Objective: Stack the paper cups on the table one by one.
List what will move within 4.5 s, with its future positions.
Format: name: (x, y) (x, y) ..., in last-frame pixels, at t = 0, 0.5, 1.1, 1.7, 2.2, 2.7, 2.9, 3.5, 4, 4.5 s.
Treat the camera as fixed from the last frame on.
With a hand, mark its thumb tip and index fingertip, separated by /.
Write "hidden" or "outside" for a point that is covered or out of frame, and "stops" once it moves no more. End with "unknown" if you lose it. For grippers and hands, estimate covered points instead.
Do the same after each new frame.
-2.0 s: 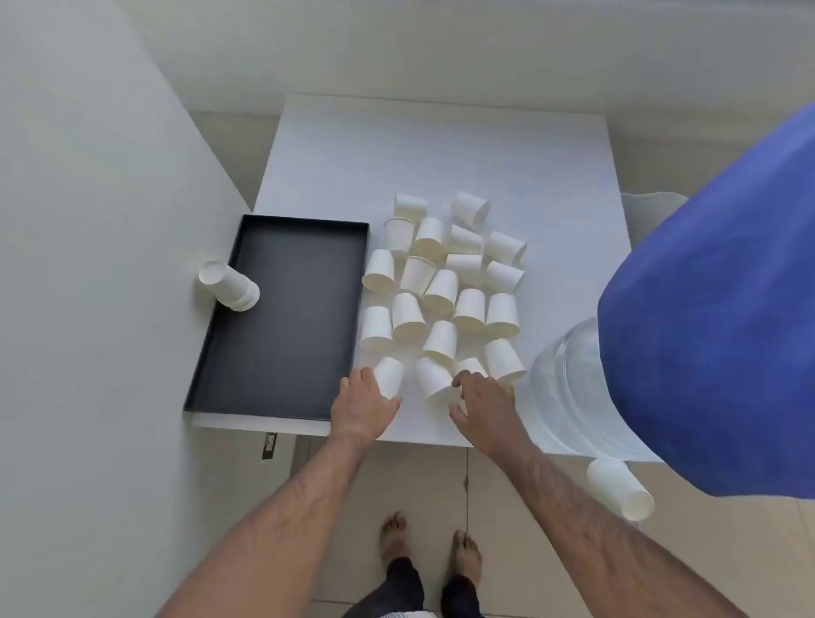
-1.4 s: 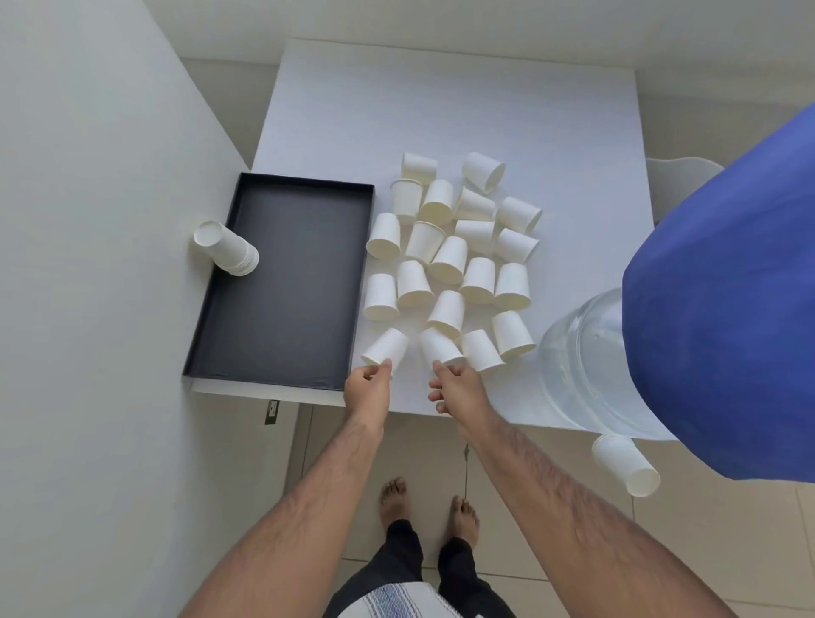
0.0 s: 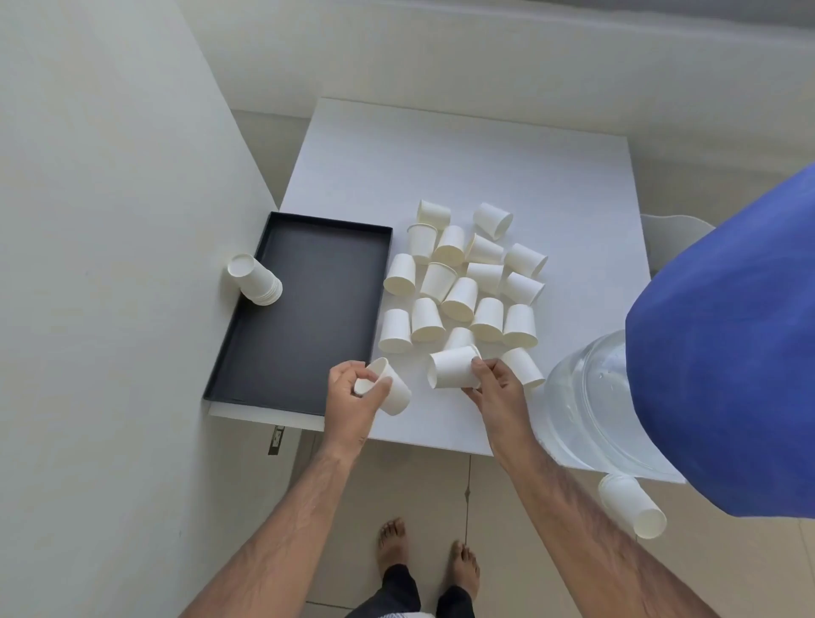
white paper cup: (387, 386) (398, 380) (395, 384) (390, 396) (389, 394) (404, 392) (406, 394) (402, 394) (403, 395) (411, 392)
white paper cup: (455, 367) (419, 356) (407, 370) (397, 381) (396, 380) (407, 380) hidden hidden hidden hidden
white paper cup: (488, 382) (488, 382) (488, 382) (467, 391) (472, 395) (434, 373) (430, 375) (414, 380) (414, 382) (424, 379)
white paper cup: (522, 368) (522, 368) (522, 368) (522, 368) (522, 368) (522, 368) (522, 368) (522, 368) (519, 368) (470, 365)
left hand: (388, 378)/(379, 381) (423, 397)/(393, 347) (425, 387)/(392, 336) (414, 405)/(386, 353) (414, 405)/(386, 355) (431, 405)/(406, 354) (435, 406)/(408, 354) (428, 408)/(399, 355) (427, 411)/(400, 359) (439, 406)/(411, 354)
right hand: (474, 360)/(471, 375) (427, 368)/(439, 374) (418, 390)/(402, 384) (476, 396)/(482, 419) (481, 394)/(482, 402) (448, 392)/(452, 396) (432, 395)/(435, 387) (462, 381)/(464, 377) (512, 385)/(510, 387) (482, 386)/(479, 390)

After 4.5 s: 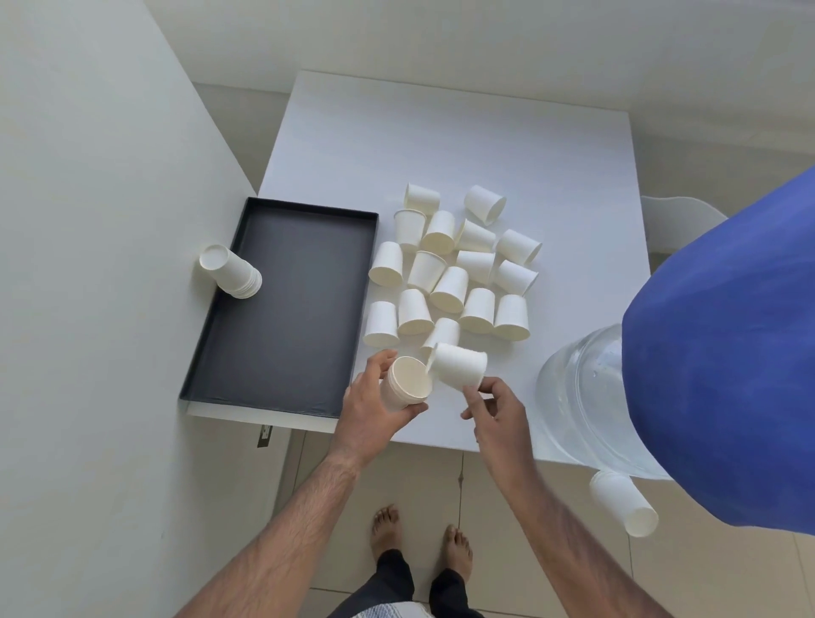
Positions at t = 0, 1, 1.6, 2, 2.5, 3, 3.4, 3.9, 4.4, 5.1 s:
white paper cup: (396, 392) (392, 397) (386, 398) (385, 397) (386, 394) (386, 396) (366, 391) (348, 396) (349, 395) (382, 390)
white paper cup: (457, 366) (404, 383) (396, 382) (396, 380) hidden hidden hidden hidden hidden hidden
white paper cup: (443, 334) (443, 334) (443, 337) (454, 345) (407, 358) (399, 375) (377, 369) (358, 373) (358, 372) hidden
white paper cup: (381, 324) (381, 324) (381, 324) (381, 324) (381, 324) (381, 324) (381, 324) (381, 324) (384, 320) (410, 356)
left hand: (426, 407)/(395, 352) (421, 411)/(389, 361) (415, 409)/(383, 362) (415, 407)/(384, 362) (414, 402)/(380, 355) (414, 399)/(384, 357) (395, 398)/(361, 355) (377, 401)/(340, 356) (379, 399)/(343, 358) (412, 400)/(385, 354)
right hand: (470, 386)/(467, 391) (454, 368)/(445, 363) (449, 349)/(449, 344) (463, 355)/(465, 351) (430, 378)/(438, 360) (411, 400)/(406, 394) (422, 349)/(418, 341) (397, 325)/(398, 321) (398, 334)/(398, 325) (430, 370)/(434, 360)

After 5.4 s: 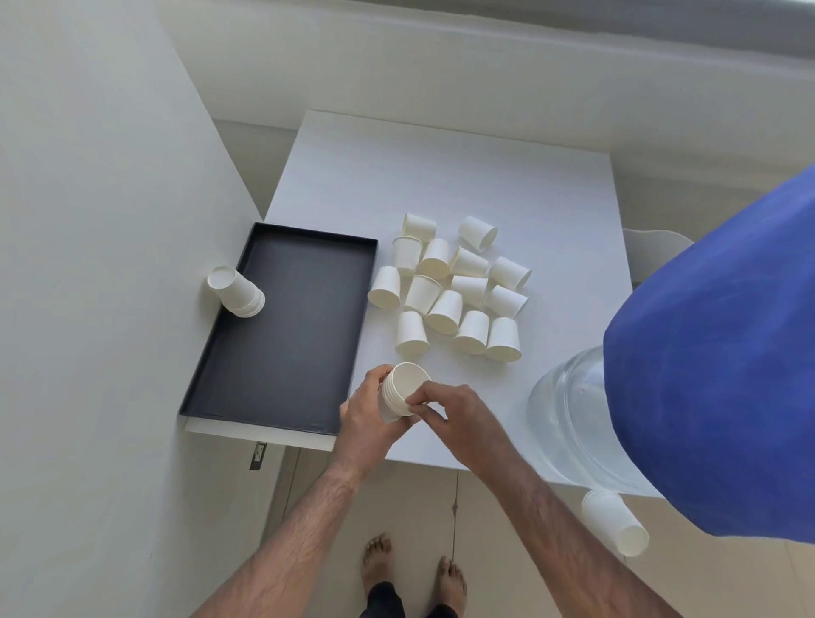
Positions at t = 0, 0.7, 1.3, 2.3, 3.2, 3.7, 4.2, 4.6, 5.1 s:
white paper cup: (390, 408) (382, 405) (362, 417) (385, 398) (391, 401) (382, 414) (386, 408) (397, 405) (394, 411)
white paper cup: (409, 384) (393, 382) (374, 390) hidden hidden hidden hidden hidden hidden
white paper cup: (411, 333) (411, 333) (391, 330) (417, 353) (412, 370) (403, 384) (406, 379) hidden hidden
white paper cup: (472, 333) (472, 333) (472, 333) (472, 333) (472, 333) (480, 324) (473, 323) (442, 367) (419, 386)
left hand: (425, 410)/(397, 371) (405, 413)/(379, 370) (389, 421)/(359, 378) (412, 404)/(385, 360) (416, 405)/(388, 362) (406, 420)/(378, 376) (411, 415)/(384, 370) (424, 415)/(400, 369) (426, 416)/(403, 372)
right hand: (415, 406)/(413, 402) (424, 362)/(423, 365) (401, 340)/(396, 348) (432, 376)/(430, 371) (452, 357)/(451, 344) (464, 333)/(474, 326) (480, 346)/(479, 335) (469, 383)/(474, 367) (433, 409)/(427, 404)

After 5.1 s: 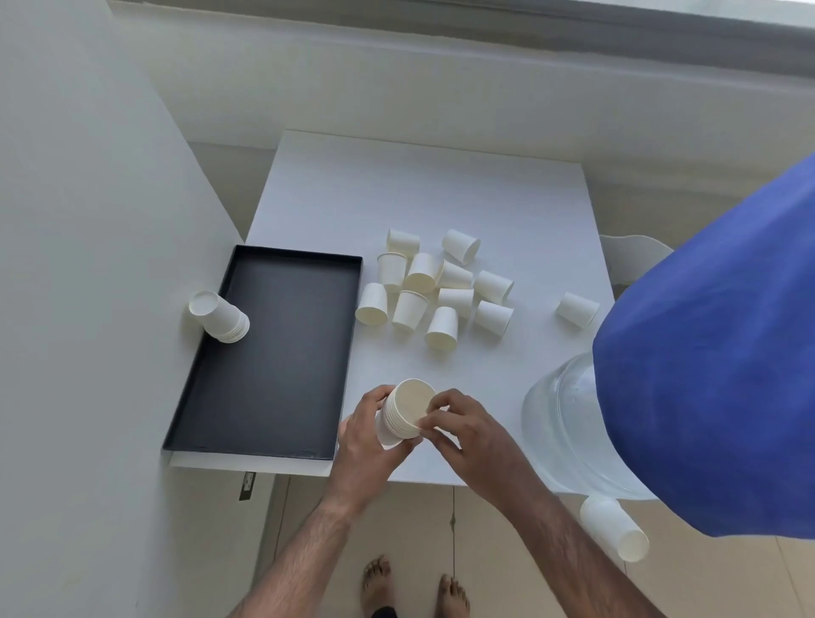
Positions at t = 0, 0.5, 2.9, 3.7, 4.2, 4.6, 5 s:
white paper cup: (388, 431) (370, 435) (377, 327) (380, 326) (377, 357) (385, 376) (385, 383)
white paper cup: (413, 404) (396, 407) (397, 329) (404, 317) hidden hidden hidden
white paper cup: (577, 310) (577, 310) (532, 244) (456, 233) (409, 292) (414, 319) (408, 341)
left hand: (421, 434)/(396, 390) (402, 440)/(377, 391) (399, 363)/(383, 317) (409, 351)/(389, 304) (408, 379)/(384, 328) (416, 396)/(397, 349) (419, 400)/(394, 349)
right hand: (428, 427)/(422, 422) (461, 391)/(460, 387) (533, 248)/(556, 245) (472, 257)/(467, 237) (435, 356)/(405, 332) (425, 368)/(423, 362) (429, 360)/(430, 351)

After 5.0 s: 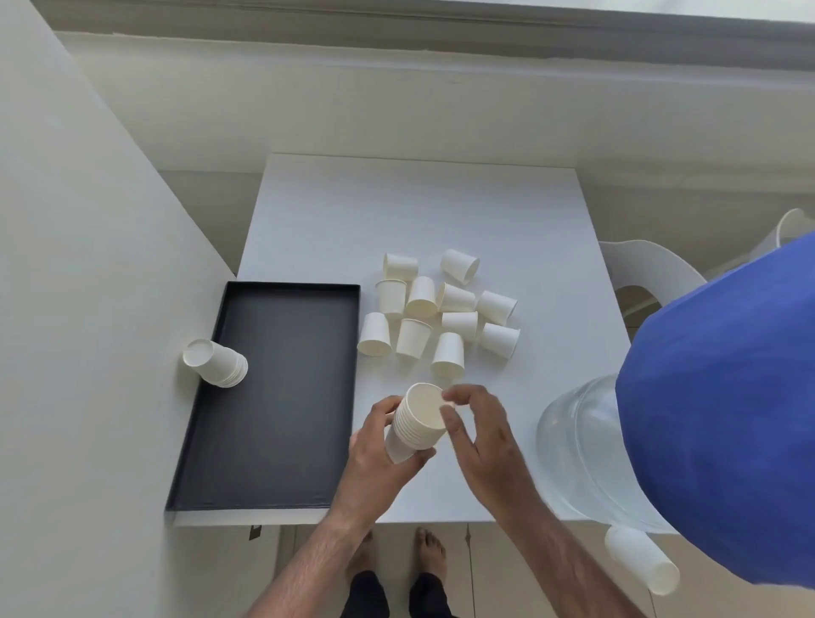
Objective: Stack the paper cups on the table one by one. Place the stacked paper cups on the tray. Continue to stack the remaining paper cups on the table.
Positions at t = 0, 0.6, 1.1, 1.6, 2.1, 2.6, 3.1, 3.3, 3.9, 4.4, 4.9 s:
white paper cup: (400, 442) (353, 445) (249, 414) (251, 388) (276, 394) (233, 411) (210, 404) (210, 402) (191, 398) stops
white paper cup: (448, 354) (448, 354) (448, 354) (448, 354) (448, 354) (448, 354) (448, 354) (448, 354) (450, 367) (467, 379) (481, 368)
left hand: (435, 450)/(405, 397) (372, 453)/(350, 409) (267, 430)/(237, 399) (257, 409)/(237, 379) (278, 401)/(273, 375) (226, 424)/(221, 391) (198, 420)/(179, 377) (189, 422)/(176, 378) (355, 392)/(354, 388) (425, 346)/(401, 321) (424, 358)/(401, 330)
right hand: (445, 411)/(444, 400) (380, 424)/(384, 410) (355, 413)/(366, 394) (399, 428)/(405, 412) (429, 438)/(426, 428) (448, 426)/(450, 413) (449, 423)/(466, 388) (456, 413)/(461, 385) (454, 400)/(463, 372) (458, 390)/(478, 382) (479, 377)/(509, 358)

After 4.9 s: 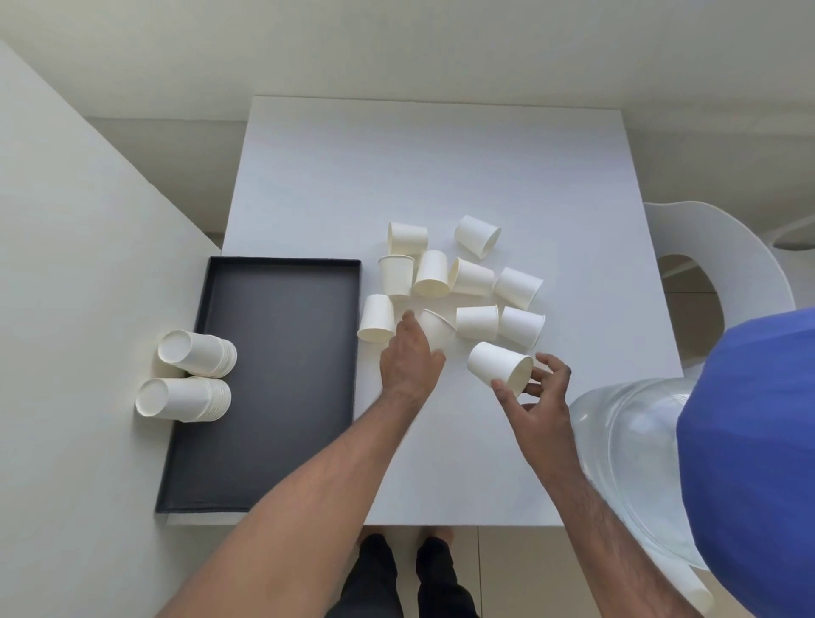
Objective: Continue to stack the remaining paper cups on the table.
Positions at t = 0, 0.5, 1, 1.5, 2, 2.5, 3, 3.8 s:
white paper cup: (499, 367) (459, 381) (451, 401) (486, 402) (490, 400) (504, 394) (487, 374) (417, 388)
white paper cup: (434, 329) (412, 393) (428, 405) (459, 405) (462, 404) (476, 397) (458, 373) hidden
white paper cup: (376, 319) (376, 319) (376, 319) (376, 319) (399, 319) (411, 333) (423, 374) (399, 406)
left hand: (434, 348)/(407, 315) (415, 422)/(405, 378) (434, 434)/(423, 382) (366, 347)/(362, 335) (364, 346)/(374, 326) (384, 330)/(419, 311) (435, 401)/(426, 358) (423, 420)/(403, 376)
right hand: (497, 381)/(534, 359) (482, 380)/(484, 351) (443, 413)/(453, 371) (471, 410)/(487, 376) (474, 407)/(489, 378) (488, 402)/(506, 372) (464, 386)/(493, 349) (482, 342)/(502, 329)

